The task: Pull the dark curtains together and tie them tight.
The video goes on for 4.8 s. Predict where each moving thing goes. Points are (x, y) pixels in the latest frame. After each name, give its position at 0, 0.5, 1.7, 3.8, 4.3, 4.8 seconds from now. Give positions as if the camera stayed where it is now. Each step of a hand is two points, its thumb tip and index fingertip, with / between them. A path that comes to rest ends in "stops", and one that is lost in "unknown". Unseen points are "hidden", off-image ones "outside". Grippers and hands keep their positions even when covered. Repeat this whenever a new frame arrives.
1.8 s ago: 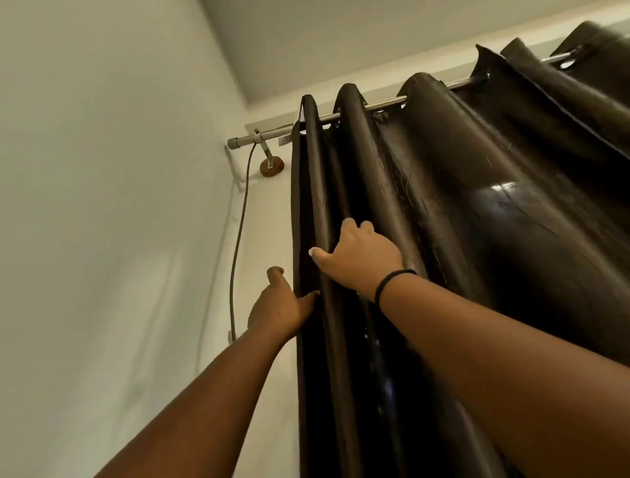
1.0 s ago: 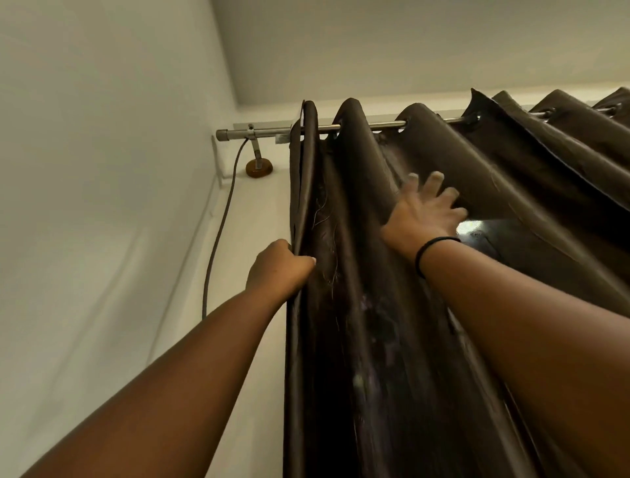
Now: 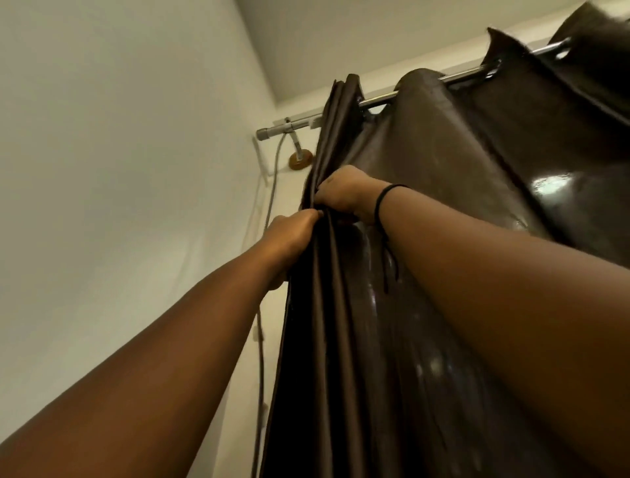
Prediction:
dark brown curtain: (413, 276) (472, 259) (432, 269) (386, 323) outside outside
left hand: (322, 210)/(314, 224) (419, 213)/(362, 202) (416, 216)/(358, 212) unknown
right hand: (320, 195)/(316, 195) (485, 182)/(508, 156) (436, 200)/(468, 175) (378, 213)/(352, 253) (381, 345)/(340, 367) outside

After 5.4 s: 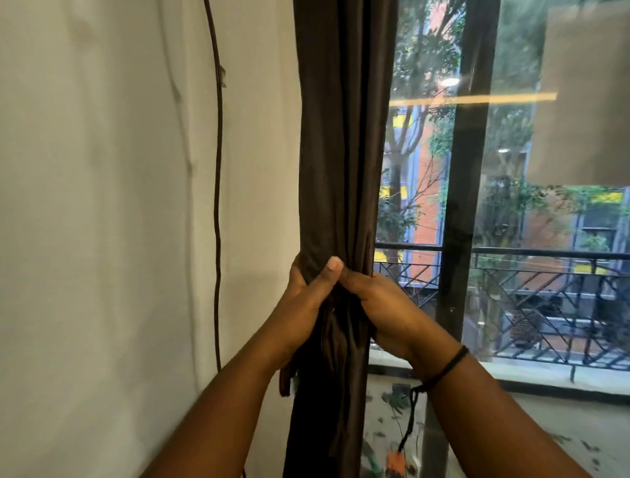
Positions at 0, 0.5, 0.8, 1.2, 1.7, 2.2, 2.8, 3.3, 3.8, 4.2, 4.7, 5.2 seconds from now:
dark brown curtain: (337, 246) (362, 275) (356, 274) (330, 268) (331, 279) (348, 276) (361, 276) (321, 284) (332, 298) (340, 297) (352, 292) (343, 299)
left hand: (341, 263)/(326, 242) (387, 283)/(399, 292) (376, 282)/(390, 298) (349, 286)/(361, 292) (345, 332)/(351, 308) (346, 351)/(370, 330) (364, 370)/(357, 326) (279, 311)/(297, 313) unknown
right hand: (333, 263)/(317, 266) (356, 287)/(360, 301) (378, 300)/(407, 275) (347, 340)/(334, 309) (329, 355)/(338, 340) (370, 296)/(368, 292) (356, 304)/(357, 304) (325, 318)/(331, 321) (332, 369)/(330, 340) (352, 351)/(362, 332) (384, 341)/(380, 340) (376, 340)/(377, 344)

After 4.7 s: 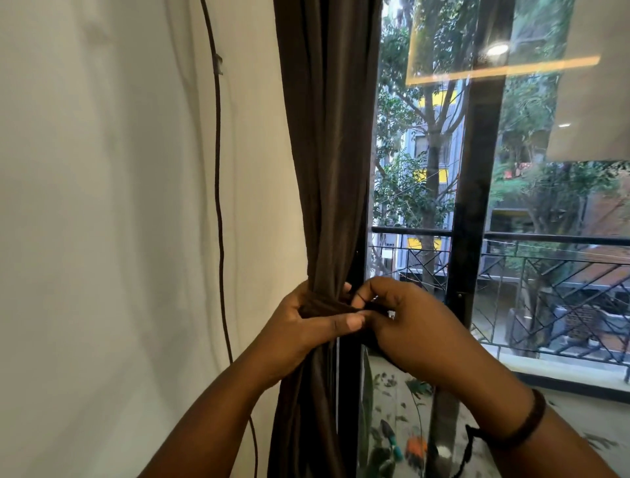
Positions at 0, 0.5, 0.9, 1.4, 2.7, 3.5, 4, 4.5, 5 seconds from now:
dark brown curtain: (330, 266) (322, 273) (319, 260) (307, 249) (344, 243) (336, 256) (344, 264) (331, 260) (338, 263)
left hand: (362, 328)/(354, 288) (328, 300)/(327, 285) (336, 303)/(344, 288) (312, 262)/(319, 276) (354, 266)/(349, 257) (338, 301)/(331, 271) (337, 311)/(314, 276) (310, 326)/(317, 304) (340, 331)/(333, 314)
right hand: (359, 313)/(353, 311) (353, 313)/(352, 315) (350, 302)/(346, 307) (327, 330)/(317, 315) (358, 284)/(368, 287) (334, 293)/(325, 283) (348, 310)/(334, 304) (307, 291)/(356, 319) (304, 295)/(325, 329)

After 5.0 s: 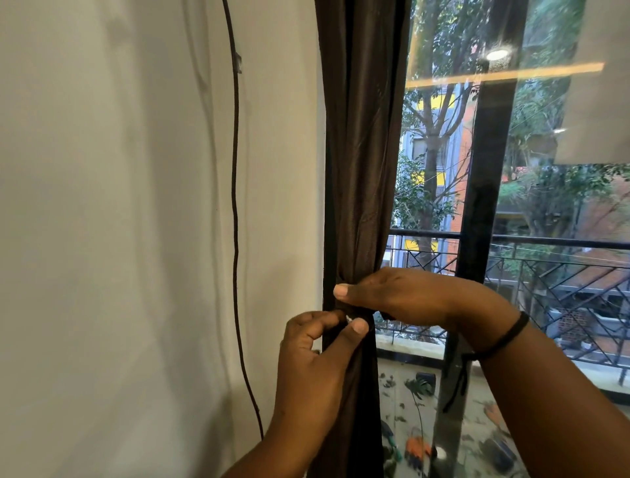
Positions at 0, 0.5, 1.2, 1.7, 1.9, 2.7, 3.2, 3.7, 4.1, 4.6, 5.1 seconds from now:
dark brown curtain: (358, 261) (350, 273) (347, 286) (333, 282) (329, 284) (325, 291) (316, 291) (336, 294) (335, 292) (330, 294) (346, 298)
left hand: (363, 327)/(352, 311) (351, 333)/(343, 353) (346, 359)/(340, 385) (341, 333)/(330, 341) (321, 335)/(324, 330) (290, 313)/(282, 311) (292, 318)/(302, 320) (322, 341)/(335, 342) (282, 323)/(295, 313) (319, 336)/(328, 340) (284, 308)/(280, 314)
right hand: (326, 292)/(345, 326) (361, 282)/(353, 282) (359, 228)/(355, 226) (350, 329)/(353, 325) (334, 362)/(349, 361) (356, 348)/(362, 364) (352, 341)/(341, 366) (342, 362)/(346, 354) (395, 323)/(380, 318) (351, 340)/(361, 357) (405, 305)/(425, 328)

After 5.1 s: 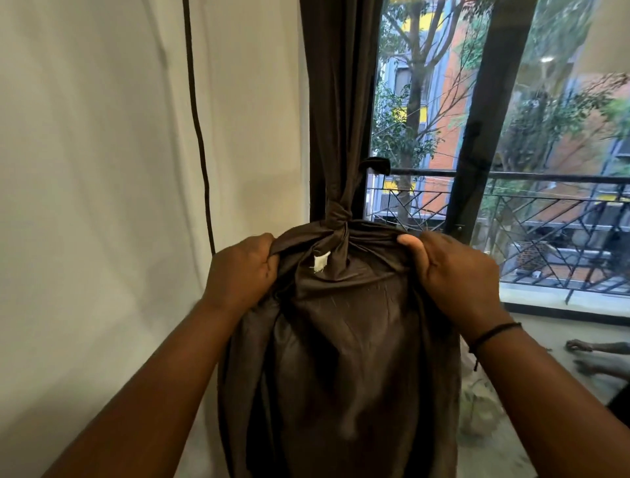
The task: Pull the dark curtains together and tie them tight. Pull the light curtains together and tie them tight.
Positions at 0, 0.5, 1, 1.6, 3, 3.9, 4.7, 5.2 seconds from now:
dark brown curtain: (340, 232) (338, 229) (332, 229) (343, 164) (362, 175) stops
left hand: (272, 244)/(268, 251) (319, 293)/(332, 296) (294, 287)/(305, 287) (335, 47)/(312, 55) (479, 224)/(410, 163) outside unknown
right hand: (407, 235)/(424, 258) (347, 293)/(337, 300) (382, 270)/(376, 291) (357, 49)/(370, 58) (456, 238)/(463, 193) outside unknown

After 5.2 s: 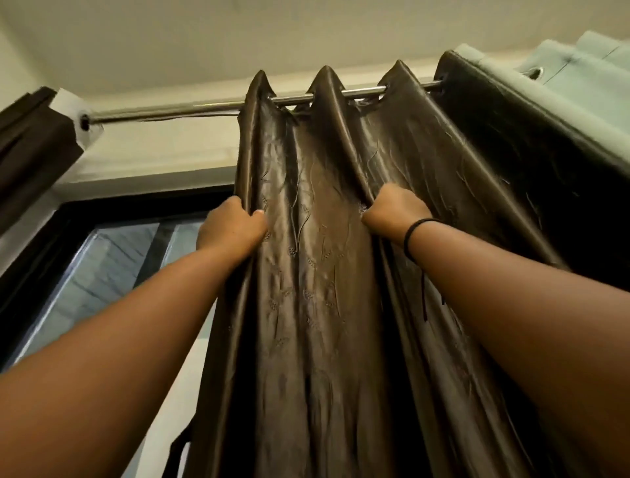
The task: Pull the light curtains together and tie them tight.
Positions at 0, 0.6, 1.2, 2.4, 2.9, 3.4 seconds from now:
dark brown curtain: (354, 276) (478, 261) (410, 272) (346, 270) (254, 277) (337, 280)
left hand: (260, 209)/(245, 212) (413, 171)/(396, 183) (347, 220)/(332, 211) (329, 179)/(267, 179) (276, 209)/(260, 206) (351, 209)/(347, 212)
right hand: (371, 212)/(379, 207) (450, 191)/(455, 191) (413, 183)/(415, 182) (407, 178)/(417, 175) (244, 177)/(242, 176) (311, 174)/(308, 193)

